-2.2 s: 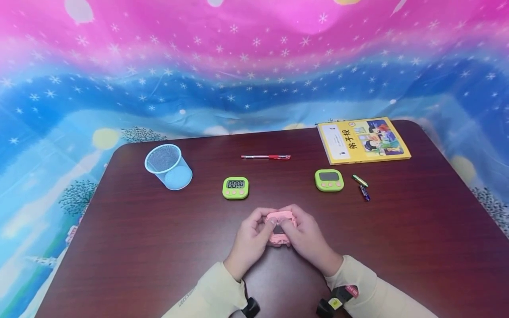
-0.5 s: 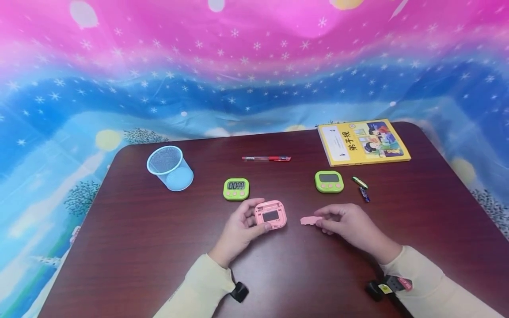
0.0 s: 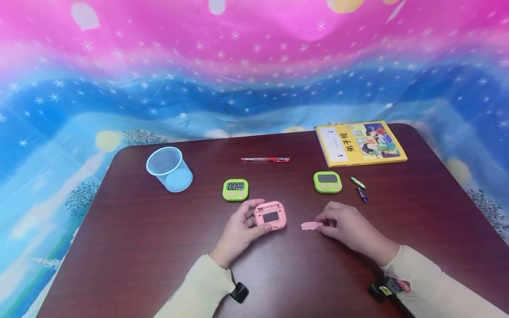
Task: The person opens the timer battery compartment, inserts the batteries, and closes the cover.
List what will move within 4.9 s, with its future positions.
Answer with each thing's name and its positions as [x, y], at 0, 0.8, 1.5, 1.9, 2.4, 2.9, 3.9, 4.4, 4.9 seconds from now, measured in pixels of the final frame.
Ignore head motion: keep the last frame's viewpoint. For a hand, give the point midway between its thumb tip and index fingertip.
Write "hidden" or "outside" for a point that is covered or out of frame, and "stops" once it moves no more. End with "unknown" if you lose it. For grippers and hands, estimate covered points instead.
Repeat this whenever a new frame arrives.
pink digital timer: [270, 216] [272, 217] [271, 213] [271, 215] [276, 217] [284, 224] [285, 236] [281, 229] [284, 231]
green battery: [358, 183] [355, 181] [353, 179] [357, 173] [333, 177] [304, 200] [282, 225] stops
left hand: [271, 216] [272, 215] [270, 213] [270, 213] [274, 216] [282, 221] stops
right hand: [319, 228] [351, 180] [359, 181] [361, 176] [338, 180] [307, 203] [284, 227] [291, 216] [291, 221]

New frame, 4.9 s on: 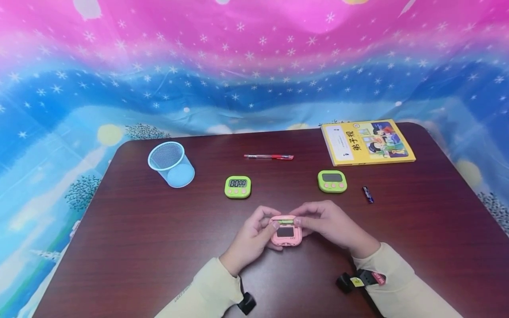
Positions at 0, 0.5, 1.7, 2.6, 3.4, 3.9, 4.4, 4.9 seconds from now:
pink battery cover: hidden hidden [314, 226] [290, 221] [287, 223] [285, 219] stops
right hand: [294, 221] [295, 215] [322, 228] [300, 223] [295, 228] [292, 219] [285, 217] [286, 220]

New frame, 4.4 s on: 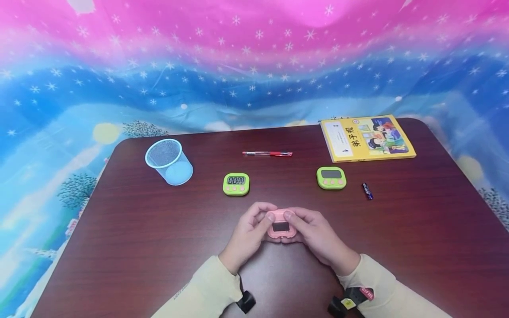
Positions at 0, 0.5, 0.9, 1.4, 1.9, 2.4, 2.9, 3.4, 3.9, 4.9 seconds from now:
pink digital timer: [281, 224] [282, 225] [281, 220] [285, 227] [285, 217] [284, 194] [281, 178] stops
green digital timer: [332, 178] [332, 178] [332, 178] [332, 178] [332, 178] [332, 178] [332, 178] [332, 178] [328, 176] [320, 187]
left hand: [279, 214] [281, 216] [282, 221] [285, 233] [280, 217] [279, 214] [285, 222] [286, 222] [293, 218] [292, 219]
right hand: [283, 215] [284, 217] [286, 216] [291, 225] [288, 219] [290, 195] [287, 180] [289, 179] [319, 177] [323, 186]

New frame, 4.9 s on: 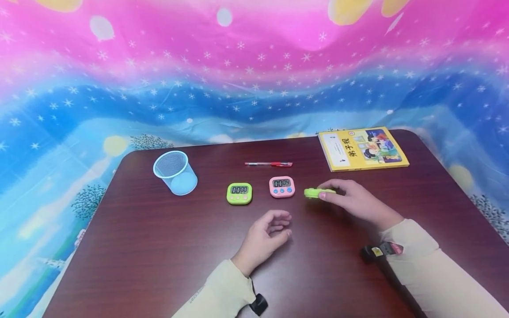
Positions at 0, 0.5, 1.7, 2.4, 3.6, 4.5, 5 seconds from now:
green digital timer: [319, 193] [301, 214] [292, 222] stops
green battery cover: hidden [300, 207] [292, 214] [294, 216] [304, 205] [311, 220] [314, 220]
right hand: [322, 193] [305, 212] [293, 215] [293, 216] [310, 204] [313, 221] [323, 210]

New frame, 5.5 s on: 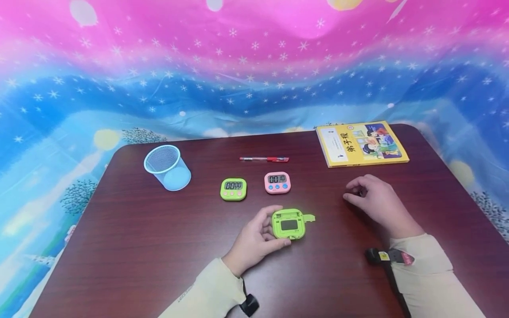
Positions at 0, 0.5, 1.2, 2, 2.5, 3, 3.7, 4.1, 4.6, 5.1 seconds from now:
green digital timer: [288, 224] [288, 225] [288, 225] [289, 226] [289, 226] [290, 227] [289, 231] stops
dark blue battery: [361, 193] [361, 191] [344, 191] [309, 206] [297, 214] [290, 218] [288, 221] [285, 225] stops
right hand: [350, 194] [360, 195] [350, 194] [314, 208] [303, 217] [298, 221] [296, 229] [292, 228] [296, 220] [295, 225]

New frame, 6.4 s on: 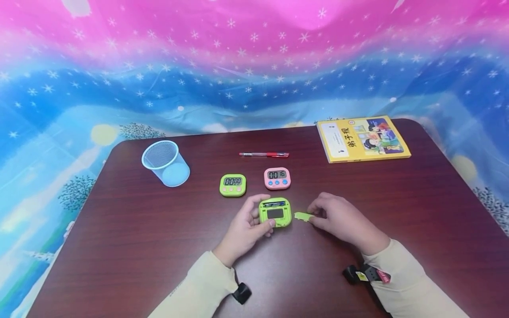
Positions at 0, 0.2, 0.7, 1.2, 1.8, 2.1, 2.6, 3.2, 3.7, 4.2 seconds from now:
green digital timer: [275, 212] [275, 213] [277, 215] [286, 227] [285, 224] [283, 224] [282, 223] [282, 219] [287, 219] [289, 219]
green battery cover: [303, 216] [304, 218] [301, 207] [288, 216] [285, 214] [283, 216] [282, 214] [282, 213] hidden hidden
dark blue battery: [274, 204] [274, 204] [276, 207] [283, 220] hidden hidden hidden hidden hidden hidden
left hand: [275, 210] [275, 210] [277, 213] [288, 224] [286, 221] [284, 220] [281, 215] [282, 213] [286, 221] [286, 219]
right hand: [313, 219] [312, 221] [312, 212] [300, 217] [294, 214] [291, 217] [286, 217] [285, 212] [292, 219] [294, 221]

